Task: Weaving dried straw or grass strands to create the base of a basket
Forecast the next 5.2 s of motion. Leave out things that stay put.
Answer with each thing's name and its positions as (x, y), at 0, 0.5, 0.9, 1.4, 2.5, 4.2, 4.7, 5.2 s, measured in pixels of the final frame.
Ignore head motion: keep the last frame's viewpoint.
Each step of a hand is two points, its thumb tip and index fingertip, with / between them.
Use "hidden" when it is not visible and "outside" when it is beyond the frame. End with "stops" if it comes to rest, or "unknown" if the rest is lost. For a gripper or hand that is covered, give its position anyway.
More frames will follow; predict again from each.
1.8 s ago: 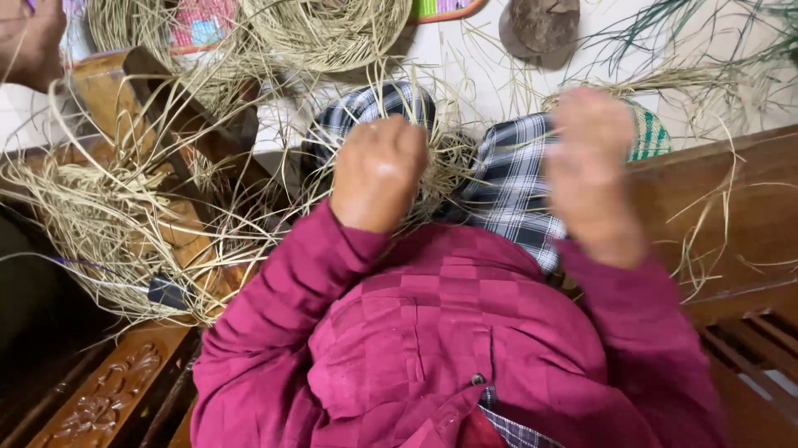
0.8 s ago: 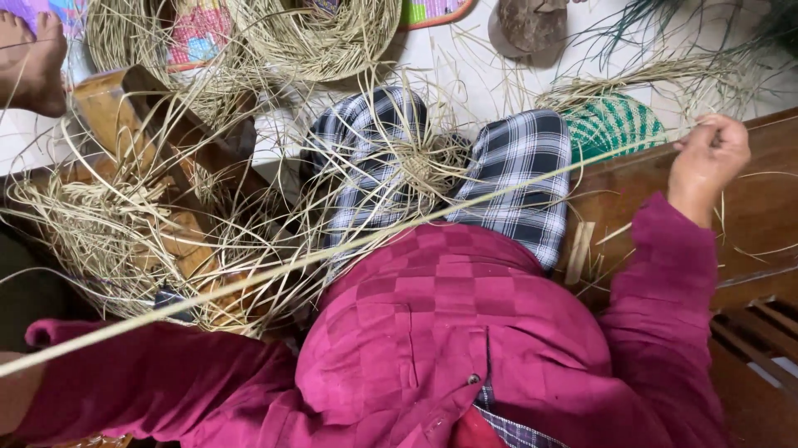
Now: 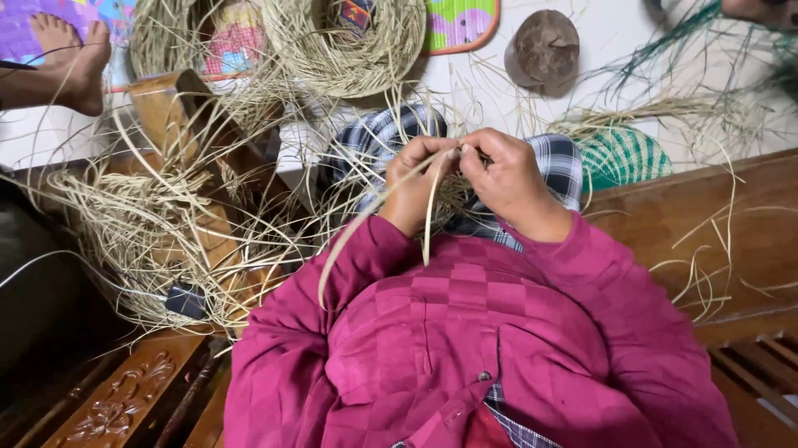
woven straw basket base: (449, 194) (449, 194) (449, 194) (449, 194) (449, 194) (449, 194) (449, 194) (444, 165)
long straw strand: (368, 214) (392, 247) (371, 260) (320, 198) (349, 224) (315, 143) (423, 174) (554, 204)
left hand: (458, 152)/(458, 145) (446, 148)/(451, 149) (397, 138)/(400, 141) (330, 95)/(335, 97) (460, 149)/(452, 157) (271, 173)/(267, 111) (432, 189)/(432, 191) (412, 182)/(405, 191)
right hand: (467, 145)/(459, 147) (469, 145)/(458, 148) (577, 119)/(565, 120) (518, 147)/(507, 151) (454, 156)/(454, 167) (494, 191)/(496, 191) (454, 171)/(468, 184) unknown

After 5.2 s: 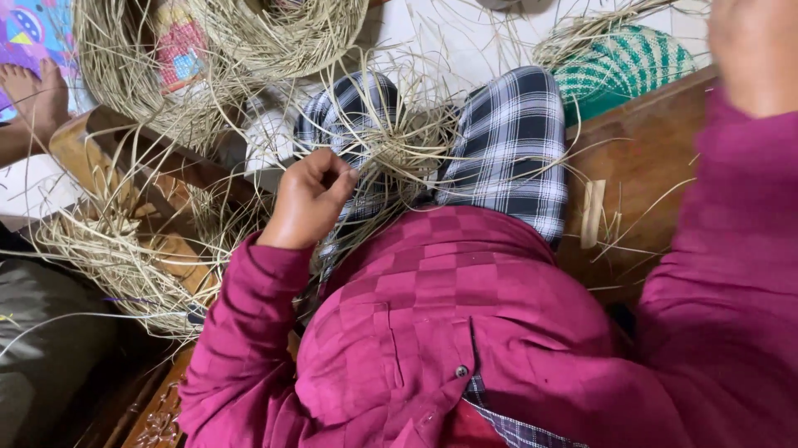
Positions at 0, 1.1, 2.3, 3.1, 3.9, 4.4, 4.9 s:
woven straw basket base: (387, 147) (391, 167) (397, 170) (398, 165) (397, 174) (392, 175) (389, 181)
long straw strand: (524, 159) (547, 162) hidden hidden hidden hidden (355, 138)
left hand: (354, 175)/(346, 187) (371, 173)/(362, 176) (378, 170)/(363, 182) (384, 158)/(382, 164) (392, 164)/(394, 167) (381, 164)/(382, 171) (379, 164)/(379, 170)

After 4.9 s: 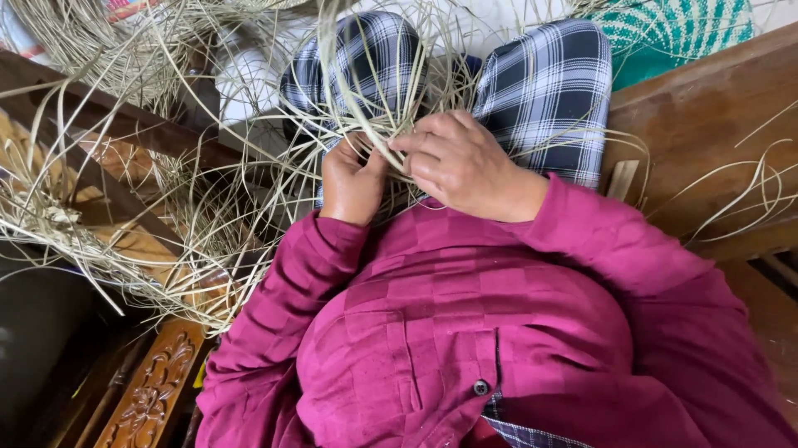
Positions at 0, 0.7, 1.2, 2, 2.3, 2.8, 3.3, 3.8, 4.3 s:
woven straw basket base: (397, 162) (404, 159) (404, 163) (413, 156) (416, 157) (416, 154) (417, 154) (404, 158) (413, 158)
long straw strand: (355, 106) (385, 96) (401, 86) (381, 81) (375, 80) (380, 77) (373, 77) (395, 92) (388, 68)
right hand: (406, 165)/(417, 166) (420, 157)/(431, 165) (414, 152)/(415, 163) (399, 124)/(400, 135) (385, 123)/(391, 135) (389, 116)/(401, 132) (388, 130)/(393, 134) (411, 162)/(414, 159) (431, 135)/(433, 146)

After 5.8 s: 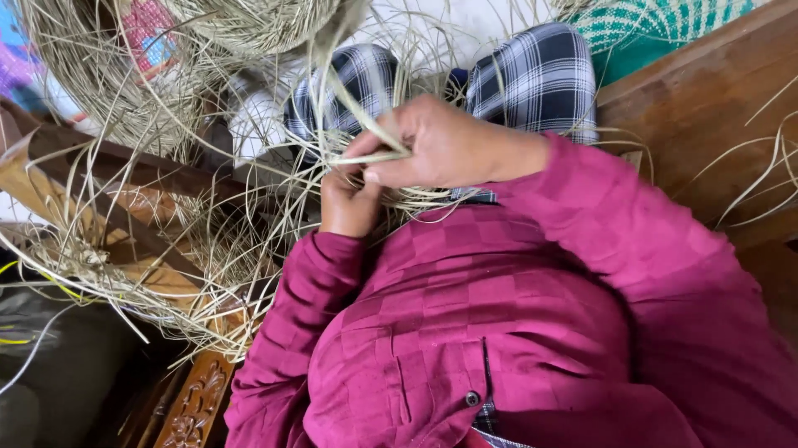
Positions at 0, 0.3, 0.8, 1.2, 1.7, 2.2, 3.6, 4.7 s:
woven straw basket base: (397, 187) (388, 172) (398, 171) (397, 171) (383, 172) (378, 181) (372, 198) (387, 183)
long straw strand: (355, 109) (369, 221) (350, 233) (313, 189) (264, 130) (211, 66) (215, 404) (215, 404)
left hand: (393, 164)/(391, 159) (374, 162)/(369, 161) (385, 157)/(375, 158) (375, 158)/(368, 158) (374, 158)/(366, 155) (222, 108)/(220, 111) (362, 192)/(363, 192) (363, 184)/(363, 183)
right hand: (369, 174)/(363, 172) (393, 171)/(388, 150) (416, 168)/(416, 155) outside (384, 203)/(395, 174) (389, 199)/(401, 188) (356, 191)/(350, 184) (368, 223)/(361, 223)

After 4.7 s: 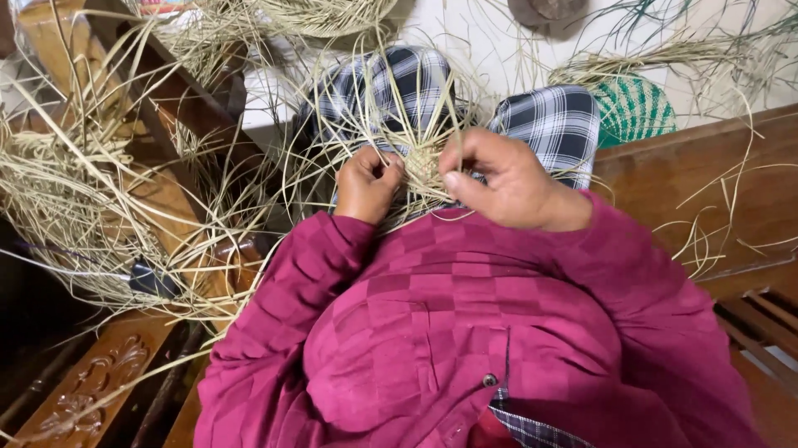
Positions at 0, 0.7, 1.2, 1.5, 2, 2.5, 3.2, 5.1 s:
right hand: (439, 180)/(434, 177) (424, 175)/(426, 179) (426, 180)/(431, 180) (427, 179)/(425, 180) (417, 148)/(404, 137) (404, 156)/(403, 150) (428, 168)/(426, 162) unknown

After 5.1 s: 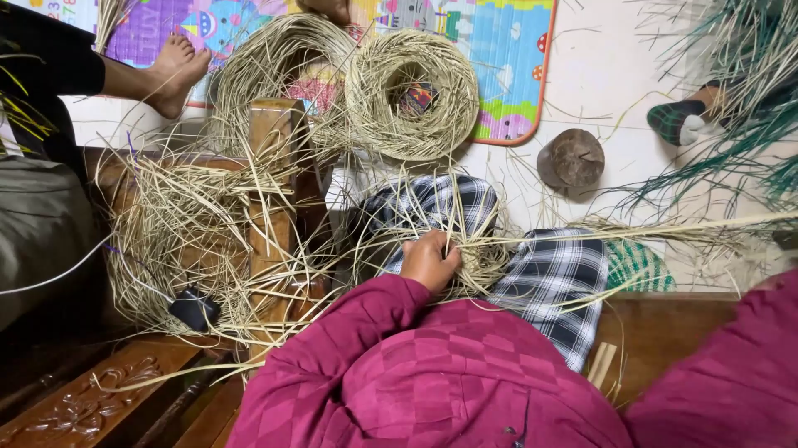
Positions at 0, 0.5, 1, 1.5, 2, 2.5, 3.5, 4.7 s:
woven straw basket base: (474, 256) (470, 264) (458, 261) (458, 267) (448, 280) (445, 280) (446, 281) (430, 308)
left hand: (457, 253)/(453, 256) (455, 255)/(449, 257) (456, 242)/(450, 241) (419, 173)/(403, 168) (437, 274)/(427, 273) (435, 273)/(430, 275) (428, 288)/(422, 295) (412, 304)/(413, 307)

